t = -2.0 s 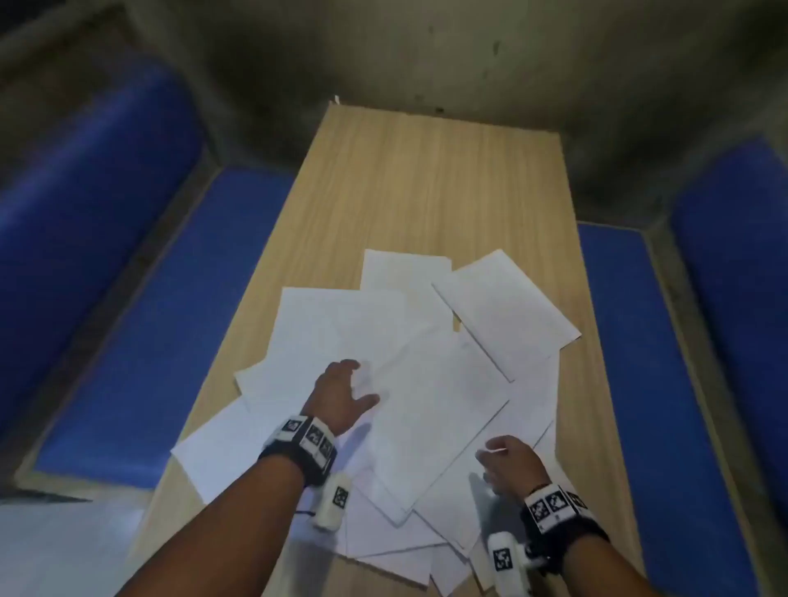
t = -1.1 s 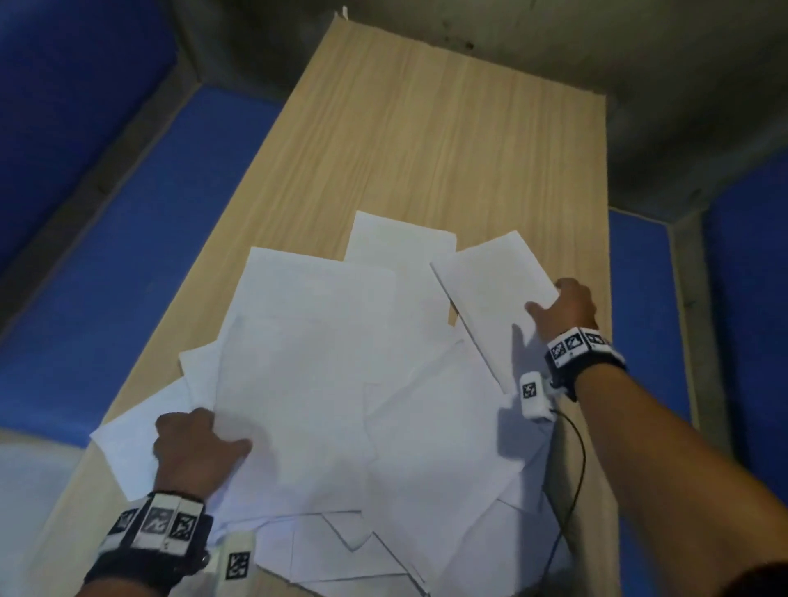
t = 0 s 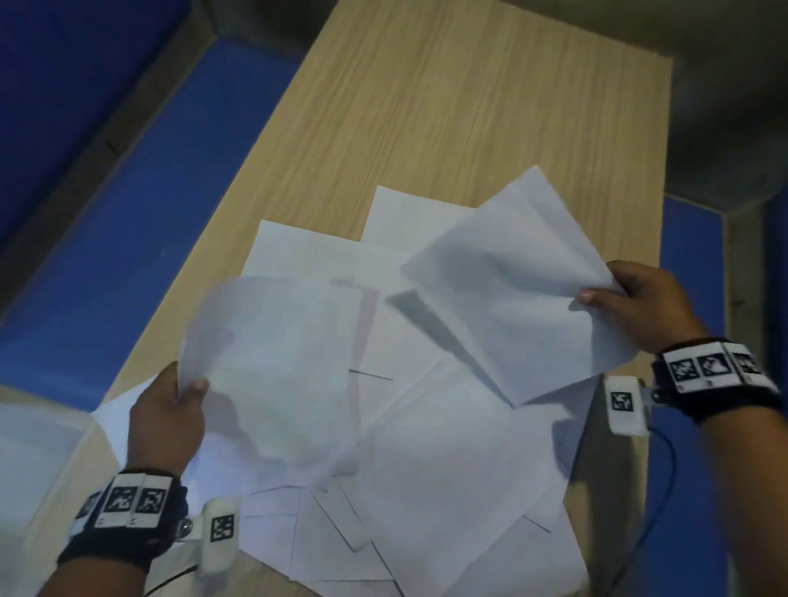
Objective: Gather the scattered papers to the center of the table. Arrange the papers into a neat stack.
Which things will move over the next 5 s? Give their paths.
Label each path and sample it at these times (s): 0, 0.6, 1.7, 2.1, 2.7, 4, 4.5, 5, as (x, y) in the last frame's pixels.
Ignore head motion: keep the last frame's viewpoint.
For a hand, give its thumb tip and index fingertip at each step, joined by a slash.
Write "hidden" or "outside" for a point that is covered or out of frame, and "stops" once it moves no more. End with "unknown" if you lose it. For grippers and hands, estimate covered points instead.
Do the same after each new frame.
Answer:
stack of white papers: (273, 375) (325, 352) (336, 310) (304, 289) (396, 389) (373, 420) (347, 395) (202, 346)
white paper sheet: (517, 289) (411, 479) (406, 454) (415, 462) hidden hidden hidden hidden
bunch of white paper sheets: hidden (531, 368) (531, 368) (531, 368) (531, 368) (531, 368) (531, 368) (565, 449)
left hand: (199, 380)/(195, 378) (246, 302)/(262, 301) (309, 258)/(351, 229) (230, 236)/(248, 235) (308, 391)/(311, 353) (317, 431)/(305, 403) (299, 411)/(283, 409) (188, 390)/(166, 397)
right hand: (581, 295)/(586, 296) (444, 403)/(415, 375) (440, 395)/(423, 388) (483, 413)/(480, 411) (444, 423)/(462, 389) (416, 428)/(432, 408) (467, 434)/(497, 402) (604, 464)/(625, 474)

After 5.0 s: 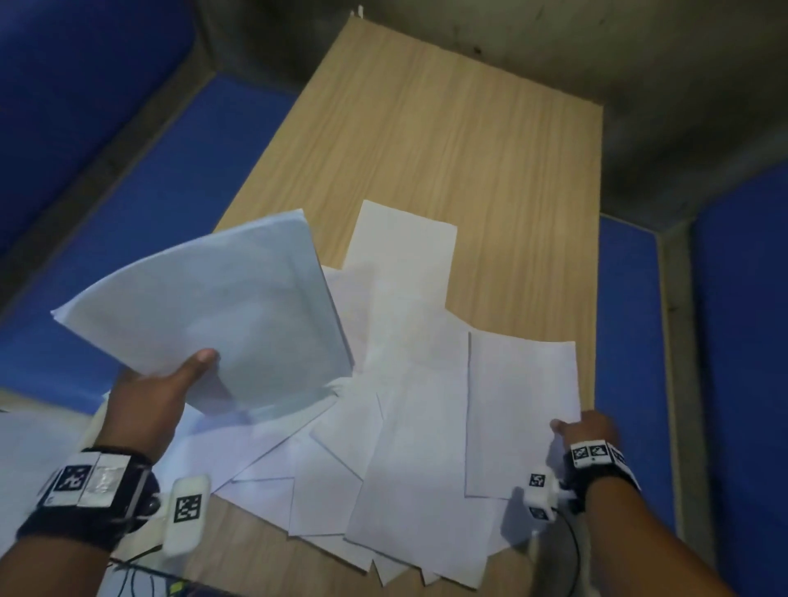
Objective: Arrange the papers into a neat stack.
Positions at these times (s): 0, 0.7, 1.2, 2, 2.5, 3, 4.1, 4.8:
stack of white papers: (222, 314) (239, 331) (226, 337) (177, 329) (189, 335) (277, 357) (366, 429) (383, 367)
bunch of white paper sheets: (522, 416) (421, 472) (426, 471) (398, 456) (389, 438) (416, 389) hidden hidden
left hand: (211, 347)/(189, 356) (227, 363)/(207, 365) (208, 373)/(177, 368) (167, 368)/(146, 376) (169, 369)/(147, 379) (253, 368)/(249, 359) (297, 375)/(314, 401) (326, 398)/(321, 360)
right hand: (553, 425)/(570, 432) (449, 461)/(497, 448) (457, 474)/(501, 458) (446, 411)/(441, 404) (446, 400)/(443, 396) (488, 361)/(474, 350) (436, 406)/(432, 420) (425, 402)/(437, 387)

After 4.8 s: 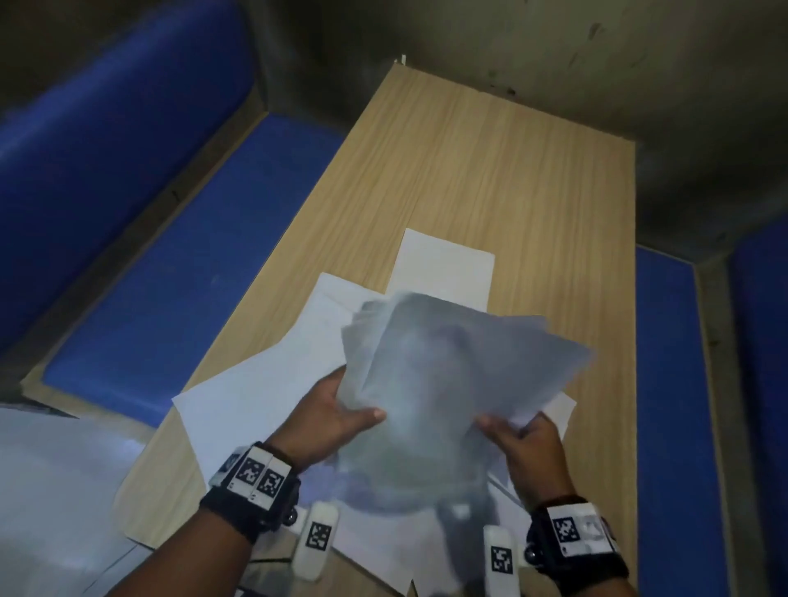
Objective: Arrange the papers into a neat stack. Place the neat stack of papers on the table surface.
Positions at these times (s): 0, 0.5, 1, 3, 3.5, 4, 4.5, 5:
stack of white papers: (437, 388) (447, 390) (447, 399) (385, 377) (68, 340) (104, 345) (170, 320) (201, 326)
bunch of white paper sheets: (246, 412) (246, 412) (246, 412) (246, 412) (251, 435) (284, 390) (337, 365) (344, 371)
left hand: (387, 414)/(380, 378) (413, 396)/(404, 374) (402, 413)/(396, 390) (336, 392)/(320, 385) (91, 379)/(92, 392) (123, 390)/(100, 380) (177, 360)/(176, 352) (205, 364)/(202, 359)
right hand: (477, 423)/(487, 409) (468, 402)/(491, 382) (457, 424)/(477, 407) (429, 399)/(427, 395) (275, 377)/(256, 341) (278, 356)/(265, 353) (396, 355)/(391, 360) (389, 376)/(397, 372)

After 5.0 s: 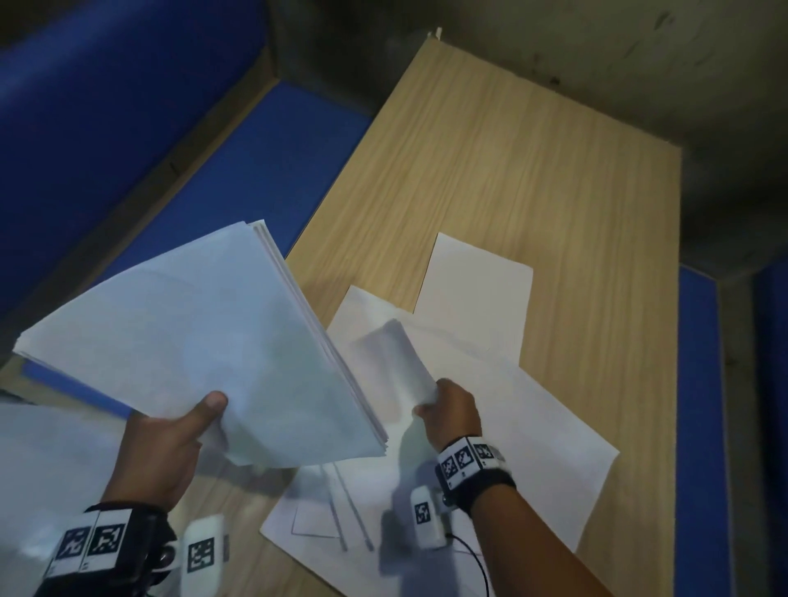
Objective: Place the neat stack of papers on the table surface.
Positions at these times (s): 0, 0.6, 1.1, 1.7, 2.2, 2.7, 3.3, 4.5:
stack of white papers: (215, 351) (208, 387) (221, 381) (271, 387) (270, 399) (266, 389) (291, 376) (482, 495)
bunch of white paper sheets: (382, 412) (398, 364) (437, 317) (501, 453) (498, 373) (458, 320) (475, 312) hidden
left hand: (219, 396)/(216, 391) (208, 420)/(201, 411) (223, 427)/(217, 425) (274, 426)/(252, 435) (267, 439)/(259, 466) (262, 431)/(255, 434) (279, 406)/(265, 400) (441, 503)/(415, 464)
right hand: (420, 406)/(429, 401) (432, 347)/(440, 322) (482, 321)/(488, 304) (550, 443)/(565, 412) (543, 375)/(547, 361) (485, 333)/(517, 325) (514, 329)/(516, 323) (514, 509)/(549, 466)

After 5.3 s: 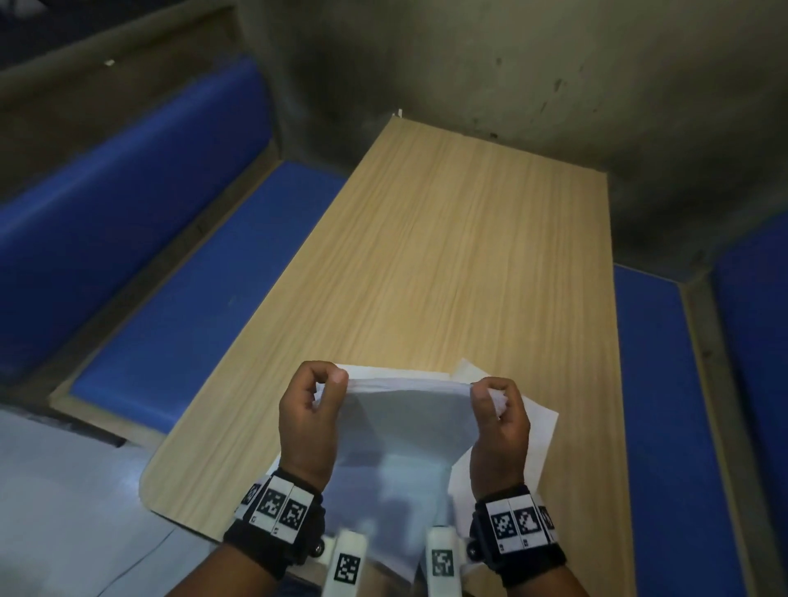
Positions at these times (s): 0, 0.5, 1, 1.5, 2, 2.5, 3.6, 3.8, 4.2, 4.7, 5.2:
stack of white papers: (404, 418) (408, 421) (372, 392) (212, 367) (205, 368) (188, 377) (248, 365) (264, 370) (280, 379) (298, 374) (350, 404)
bunch of white paper sheets: (381, 450) (381, 450) (381, 450) (374, 440) (390, 420) (386, 476) (473, 447) (480, 433) (464, 451) (445, 482) (481, 475)
left hand: (339, 377)/(344, 381) (373, 430)/(359, 424) (306, 405)/(311, 400) (219, 396)/(185, 396) (212, 405)/(191, 397) (199, 402)/(159, 431) (255, 402)/(227, 400) (269, 404)/(245, 396) (279, 404)/(264, 405) (299, 397)/(280, 396) (335, 411)/(324, 401)
right hand: (478, 390)/(473, 396) (449, 432)/(447, 420) (426, 402)/(417, 395) (381, 394)/(374, 358) (411, 398)/(416, 389) (388, 443)/(387, 402) (500, 469)/(529, 465) (516, 440)/(525, 435) (506, 435)/(507, 424) (476, 475)/(500, 463) (526, 467)/(527, 450)

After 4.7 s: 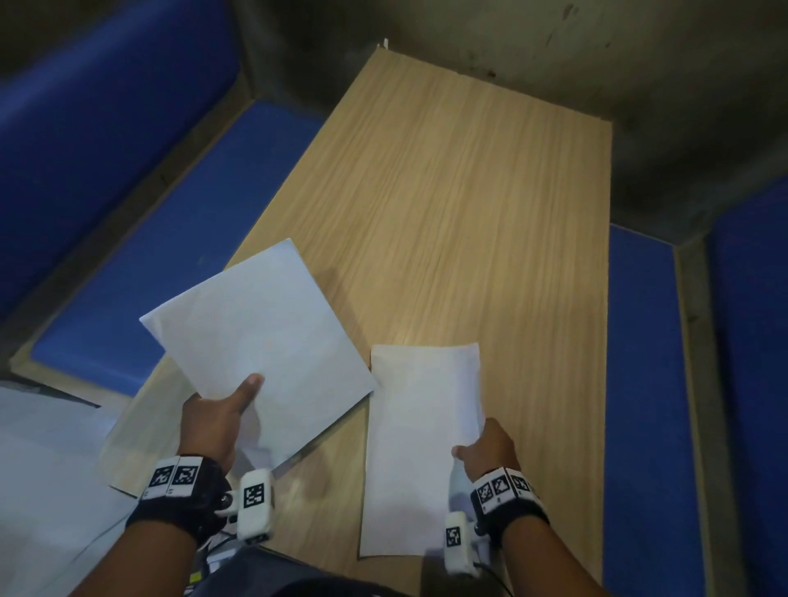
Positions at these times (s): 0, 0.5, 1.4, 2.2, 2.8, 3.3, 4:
stack of white papers: (261, 348) (321, 378) (434, 374) (432, 383) (428, 394) (424, 380) (398, 419)
bunch of white paper sheets: (422, 449) (458, 448) hidden hidden hidden hidden hidden
left hand: (261, 374)/(242, 371) (304, 386)/(293, 374) (398, 364)/(381, 334) (403, 396)/(379, 346) (388, 402)/(375, 382) (385, 402)/(373, 376) (340, 400)/(346, 388)
right hand: (452, 446)/(478, 434) (502, 445)/(504, 427) (460, 389)/(497, 360) (452, 403)/(483, 376) (462, 419)/(466, 409) (463, 432)/(464, 397) (460, 449)/(458, 435)

